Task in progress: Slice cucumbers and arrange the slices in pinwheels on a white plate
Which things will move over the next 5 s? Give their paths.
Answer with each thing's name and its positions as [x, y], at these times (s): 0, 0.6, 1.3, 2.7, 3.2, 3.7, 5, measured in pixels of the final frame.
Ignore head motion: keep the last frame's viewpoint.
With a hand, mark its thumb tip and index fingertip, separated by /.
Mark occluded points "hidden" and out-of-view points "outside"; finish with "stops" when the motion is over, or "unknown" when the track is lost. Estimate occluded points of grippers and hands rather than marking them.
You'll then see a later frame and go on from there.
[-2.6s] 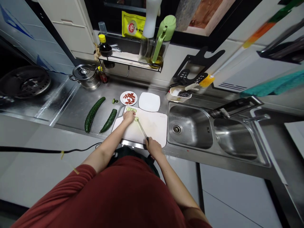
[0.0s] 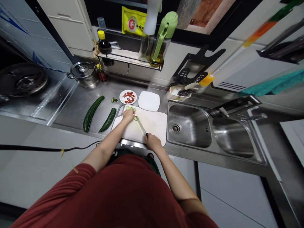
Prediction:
kitchen knife with black handle: [142, 127] [143, 128] [144, 131] [148, 129] stops
cucumber slice: [136, 118] [136, 118] [137, 118] [129, 119] [127, 118] [127, 118] hidden
left hand: [134, 116]/[134, 115] [134, 116]/[135, 115] [135, 117]/[136, 117] [129, 119]/[127, 117] [125, 118]/[123, 117] [124, 118]/[124, 117] [133, 111]/[134, 109]
right hand: [146, 136]/[148, 137] [147, 138]/[149, 139] [148, 142]/[151, 143] [150, 138]/[152, 140] stops

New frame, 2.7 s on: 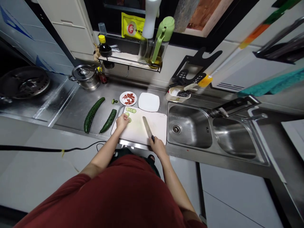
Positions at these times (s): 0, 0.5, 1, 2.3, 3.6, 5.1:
cucumber slice: [134, 111] [134, 111] [134, 111] [135, 113] [137, 120] [137, 120]
left hand: [129, 120]/[127, 118] [125, 119]/[123, 118] [124, 119]/[124, 118] [133, 112]/[134, 110] [135, 117]/[136, 116] [135, 118]/[136, 116]

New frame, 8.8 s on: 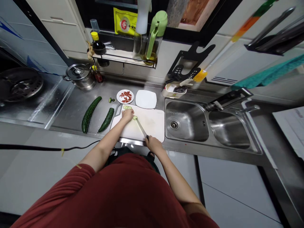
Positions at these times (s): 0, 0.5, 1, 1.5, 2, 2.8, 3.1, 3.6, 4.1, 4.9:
kitchen knife with black handle: [142, 129] [143, 130] [145, 128] [147, 127] [146, 127] [150, 123] stops
cucumber slice: [135, 118] [136, 118] [135, 117] [132, 119] [125, 120] hidden hidden hidden hidden hidden
cucumber slice: [130, 108] [130, 108] [130, 108] [130, 108] [130, 108] [130, 108] [130, 108] [130, 108] [131, 109] [135, 117]
left hand: [133, 115]/[133, 114] [134, 117]/[134, 115] [134, 117]/[135, 116] [131, 119]/[130, 118] [123, 120]/[122, 120] [127, 116]/[126, 114] [128, 111]/[128, 108] [129, 110]/[129, 108] [128, 110]/[129, 108] [135, 115]/[136, 116]
right hand: [146, 138]/[148, 140] [147, 140]/[149, 142] [149, 137]/[151, 140] [149, 136]/[152, 139] [149, 136]/[151, 138] [151, 132]/[153, 134] stops

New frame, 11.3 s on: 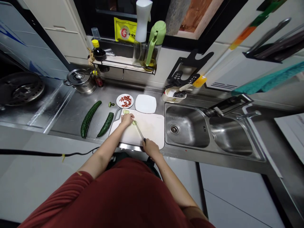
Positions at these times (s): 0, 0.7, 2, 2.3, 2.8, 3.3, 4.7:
kitchen knife with black handle: [141, 133] [142, 136] [150, 130] stops
cucumber slice: [134, 123] [136, 125] [136, 124] [136, 125] [130, 125] [123, 125] hidden
left hand: [133, 120]/[134, 118] [135, 122]/[136, 121] [135, 125]/[136, 123] [136, 125]/[135, 125] [129, 125]/[128, 125] [121, 126]/[118, 123] [127, 113]/[127, 111]
right hand: [143, 141]/[145, 143] [145, 144]/[147, 147] [151, 141]/[153, 142] stops

